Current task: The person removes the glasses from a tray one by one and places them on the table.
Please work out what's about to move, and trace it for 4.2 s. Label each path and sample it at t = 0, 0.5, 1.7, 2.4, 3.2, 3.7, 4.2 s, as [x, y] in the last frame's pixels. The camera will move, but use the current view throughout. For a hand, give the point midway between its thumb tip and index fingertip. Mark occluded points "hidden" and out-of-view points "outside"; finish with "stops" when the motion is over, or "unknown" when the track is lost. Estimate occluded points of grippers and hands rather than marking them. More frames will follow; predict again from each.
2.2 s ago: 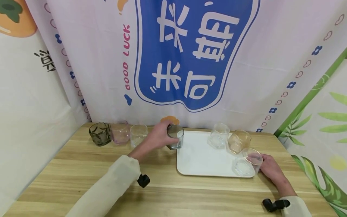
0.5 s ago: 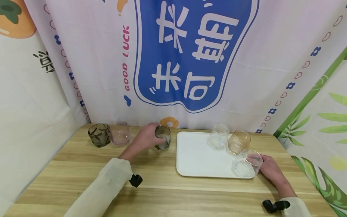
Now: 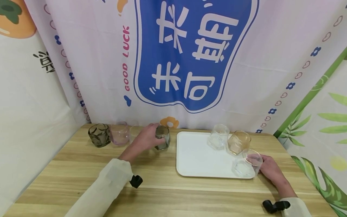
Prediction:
clear gold-rimmed glass: [247, 163] [247, 163] [247, 163] [251, 164] [246, 161] [236, 160] [224, 159]
left hand: [158, 132] [159, 131] [231, 156] [247, 158] [241, 158] [231, 157] [219, 155]

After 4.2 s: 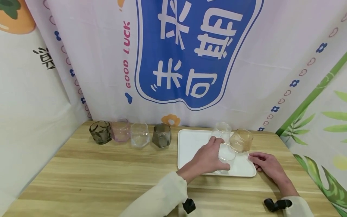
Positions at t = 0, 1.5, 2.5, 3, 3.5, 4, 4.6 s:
clear gold-rimmed glass: [226, 157] [171, 156] [138, 157] [123, 153] [110, 150] [104, 148] [102, 148]
left hand: [221, 154] [168, 151] [135, 151] [120, 146] [106, 144] [100, 142] [98, 141]

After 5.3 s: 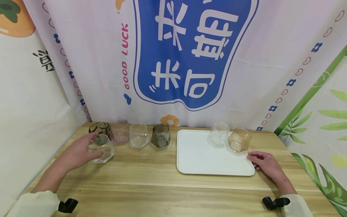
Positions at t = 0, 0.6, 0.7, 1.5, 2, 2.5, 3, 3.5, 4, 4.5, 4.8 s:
left hand: [97, 142] [107, 137] [113, 138] [163, 149] [189, 148] [204, 145] [214, 133] stops

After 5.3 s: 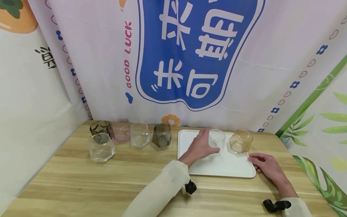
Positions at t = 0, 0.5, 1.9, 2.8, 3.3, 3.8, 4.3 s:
clear frosted glass: [216, 141] [214, 147] [180, 153] [152, 152] [139, 151] [134, 150] [127, 150]
left hand: [210, 138] [207, 144] [177, 149] [149, 150] [137, 149] [131, 147] [126, 144]

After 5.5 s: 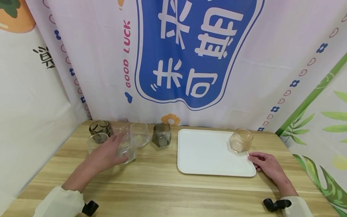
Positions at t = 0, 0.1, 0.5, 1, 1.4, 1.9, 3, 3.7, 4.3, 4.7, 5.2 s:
left hand: [122, 145] [122, 145] [124, 143] [143, 146] [166, 156] [190, 158] [232, 148] [242, 138] [238, 135] [237, 137] [235, 141]

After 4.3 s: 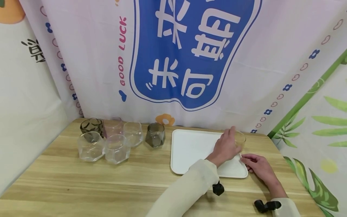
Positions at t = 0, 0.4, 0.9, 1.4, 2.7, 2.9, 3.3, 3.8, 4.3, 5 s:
amber faceted glass: [236, 142] [235, 144] [231, 146] [221, 146] [178, 148] [171, 148] [160, 150] [148, 151] [143, 151] [143, 151]
left hand: [232, 137] [231, 138] [229, 142] [217, 142] [175, 144] [169, 143] [158, 144] [148, 145] [142, 145] [142, 145]

